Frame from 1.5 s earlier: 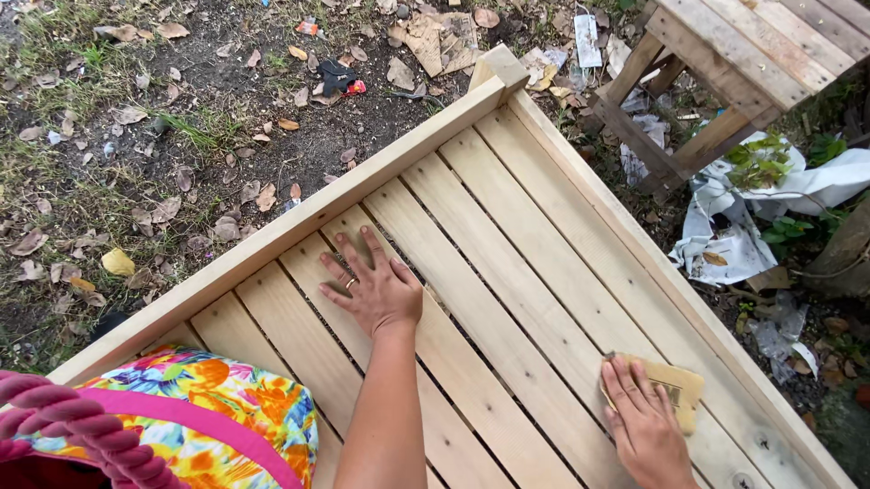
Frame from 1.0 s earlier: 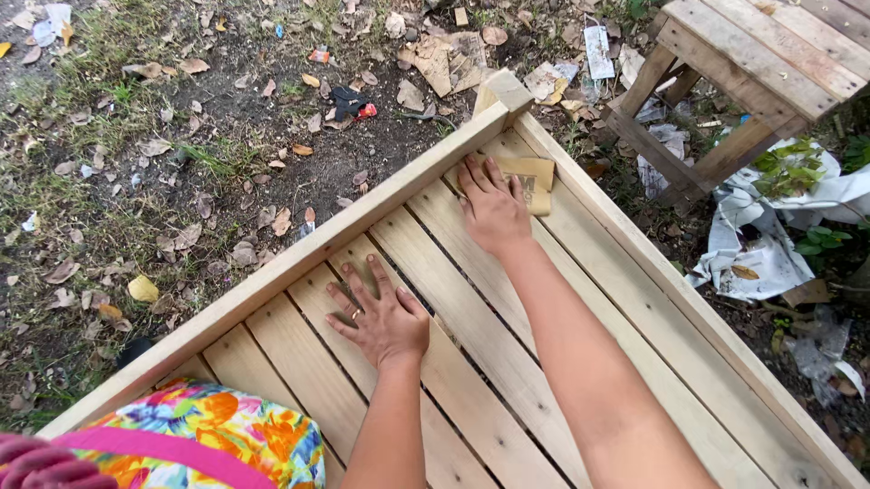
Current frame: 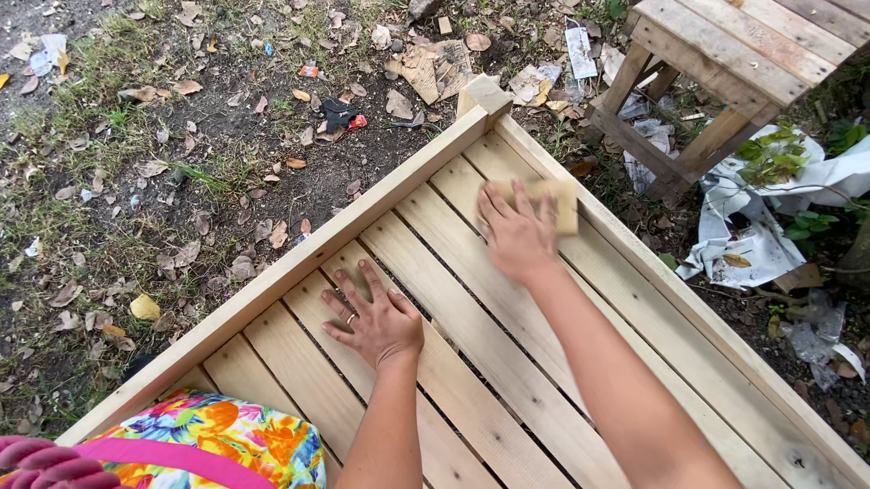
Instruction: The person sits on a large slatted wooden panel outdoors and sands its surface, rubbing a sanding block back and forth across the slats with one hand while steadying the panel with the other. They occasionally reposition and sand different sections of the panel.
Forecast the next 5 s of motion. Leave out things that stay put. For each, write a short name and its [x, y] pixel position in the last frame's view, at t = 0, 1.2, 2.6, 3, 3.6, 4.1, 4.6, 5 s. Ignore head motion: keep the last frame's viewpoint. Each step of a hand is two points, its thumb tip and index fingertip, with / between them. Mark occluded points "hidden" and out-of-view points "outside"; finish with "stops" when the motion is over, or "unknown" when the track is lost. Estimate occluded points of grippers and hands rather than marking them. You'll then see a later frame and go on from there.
folded tan sandpaper: [533, 206] [548, 307] [485, 224] [486, 231] [575, 338] [501, 214] [571, 323] [492, 201]
right hand: [486, 224]/[484, 190] [508, 337]/[496, 295] [445, 249]/[438, 208] [444, 257]/[436, 218] [530, 365]/[519, 323] [455, 233]/[453, 196] [531, 348]/[521, 305] [441, 220]/[440, 181]

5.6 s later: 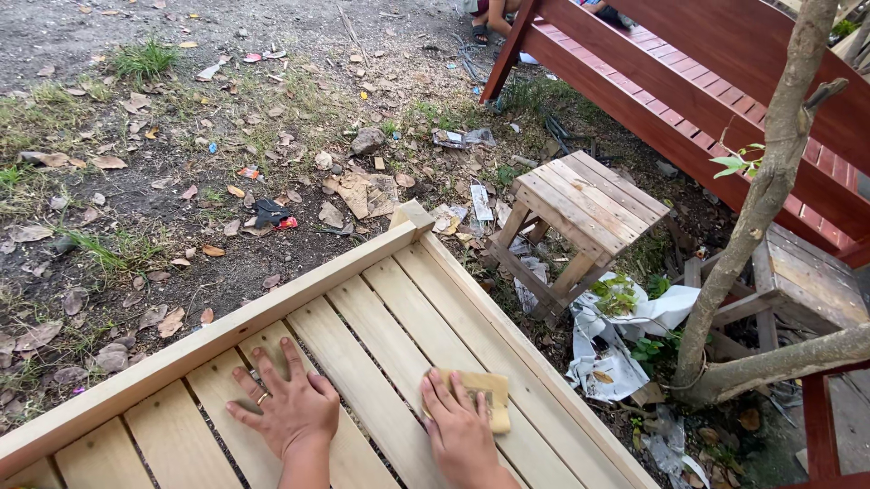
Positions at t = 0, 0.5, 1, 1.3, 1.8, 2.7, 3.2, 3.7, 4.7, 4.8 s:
folded tan sandpaper: [469, 401] [436, 359] [447, 367] [409, 311] [442, 367] [499, 467] [413, 306] [486, 413] outside [564, 488]
left hand: [313, 375]/[281, 338] [312, 376]/[281, 338] [317, 378]/[286, 340] [315, 378]/[285, 341] [315, 377]/[284, 341] [314, 379]/[281, 341] [315, 377]/[284, 340] [312, 375]/[284, 340] [377, 381]/[353, 342] [383, 389]/[358, 349]
right hand: [431, 422]/[424, 380] [401, 382]/[397, 345] [409, 396]/[405, 357] [365, 327]/[368, 293] unknown

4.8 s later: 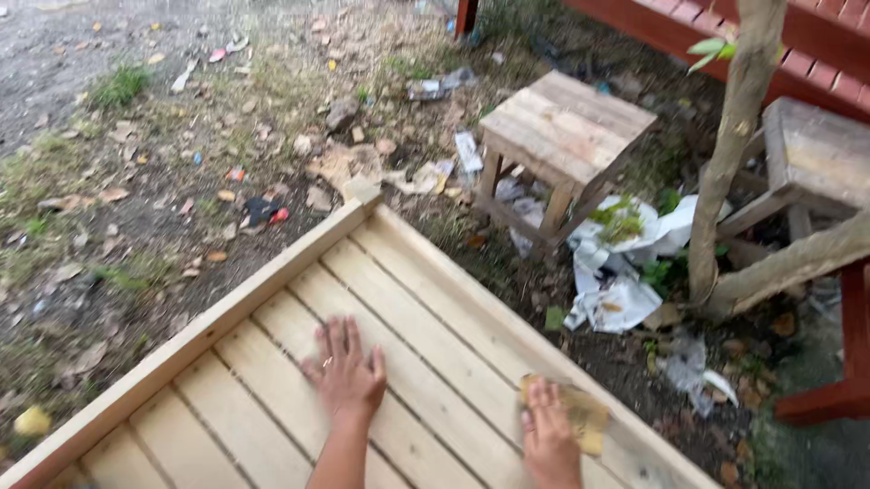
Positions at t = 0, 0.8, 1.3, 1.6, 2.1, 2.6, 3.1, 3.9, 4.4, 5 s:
folded tan sandpaper: [567, 414] [416, 316] [416, 316] [418, 308] [452, 326] [398, 292] [516, 390] [487, 344] [388, 258] [494, 385]
left hand: [377, 350]/[347, 318] [386, 349]/[356, 316] [390, 346]/[358, 316] [396, 350]/[364, 319] [395, 349]/[362, 312] [394, 353]/[360, 317] [388, 346]/[357, 311] stops
right hand: [527, 412]/[532, 382] [457, 325]/[472, 283] [496, 321]/[504, 284] [427, 355]/[417, 306] [440, 347]/[441, 320] [398, 321]/[393, 284] [494, 385]/[486, 360] [477, 366]/[471, 330] [393, 287]/[388, 249] [483, 400]/[471, 361]

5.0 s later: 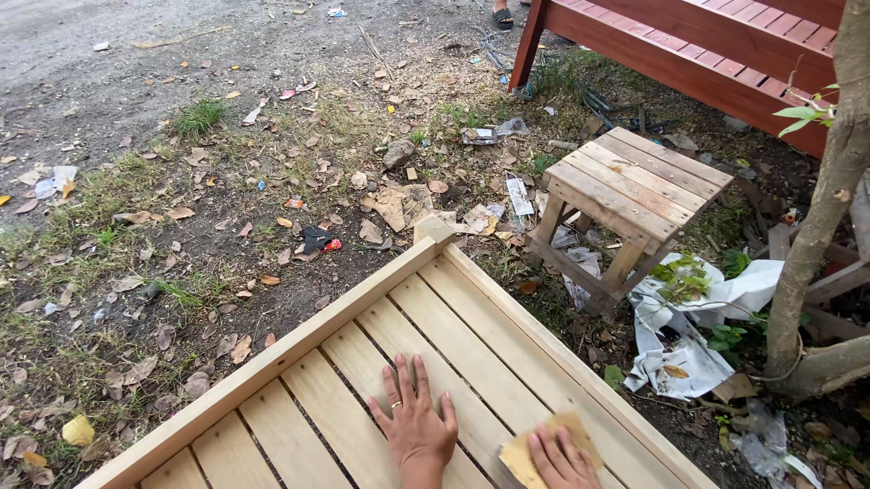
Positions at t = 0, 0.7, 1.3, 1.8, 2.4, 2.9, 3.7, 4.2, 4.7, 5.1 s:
folded tan sandpaper: [551, 452] [544, 423] [450, 308] [575, 444] [481, 329] [520, 373] [609, 450] [468, 309] [543, 383] [449, 296]
right hand: [536, 467]/[525, 421] [519, 446]/[515, 411] [437, 334]/[438, 298] [540, 432]/[532, 400] [473, 357]/[469, 329] [511, 398]/[509, 360] [580, 446]/[577, 410] [457, 335]/[455, 304] [526, 409]/[525, 372] [442, 323]/[441, 292]

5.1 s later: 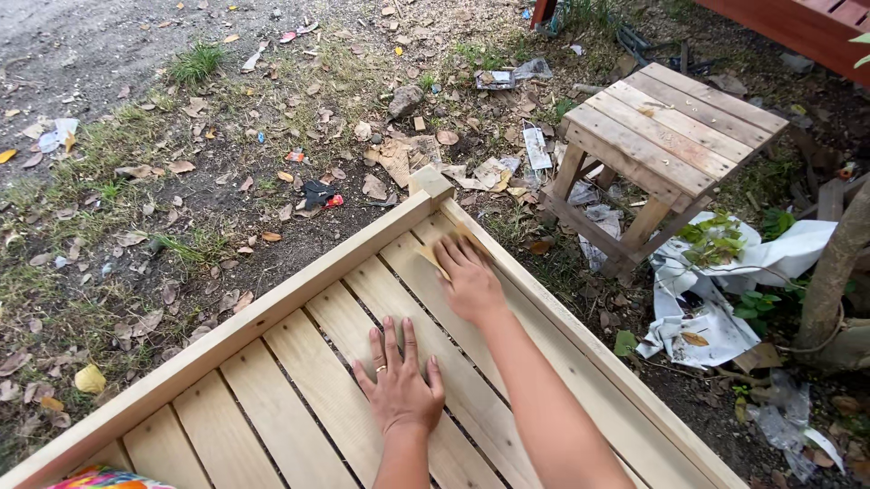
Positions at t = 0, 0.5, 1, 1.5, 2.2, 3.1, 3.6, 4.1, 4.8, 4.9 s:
folded tan sandpaper: [451, 253] [597, 396] [465, 277] [493, 355] stops
right hand: [444, 281]/[444, 248] [577, 420]/[576, 378] [449, 302]/[446, 267] [476, 257]/[464, 241] [438, 229]/[446, 221] [444, 226]/[448, 224] [475, 213]/[477, 208] [459, 210]/[462, 212] [443, 233]/[445, 226] [445, 232]/[446, 227]

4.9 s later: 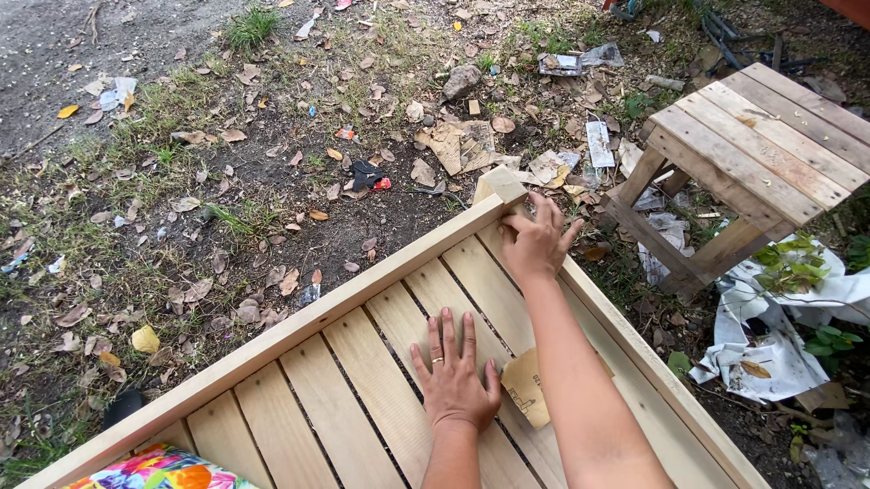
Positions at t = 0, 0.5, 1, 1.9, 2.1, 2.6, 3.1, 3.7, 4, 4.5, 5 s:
folded tan sandpaper: [552, 380] [552, 380] [552, 380] [544, 359] [487, 270] [630, 468] [507, 312] [650, 481] outside outside outside
left hand: [490, 365]/[463, 313] [491, 364]/[464, 312] [490, 365]/[463, 312] [490, 363]/[466, 312] [486, 364]/[462, 313] [483, 358]/[461, 309] [474, 368]/[454, 319] [492, 357]/[472, 312] outside/[636, 440] outside outside
right hand: [503, 233]/[505, 228] [547, 200]/[552, 214] [498, 230]/[500, 223] [525, 358]/[550, 308] [474, 274]/[508, 233] [622, 458]/[648, 407] [507, 320]/[532, 287] outside/[676, 459] outside outside outside

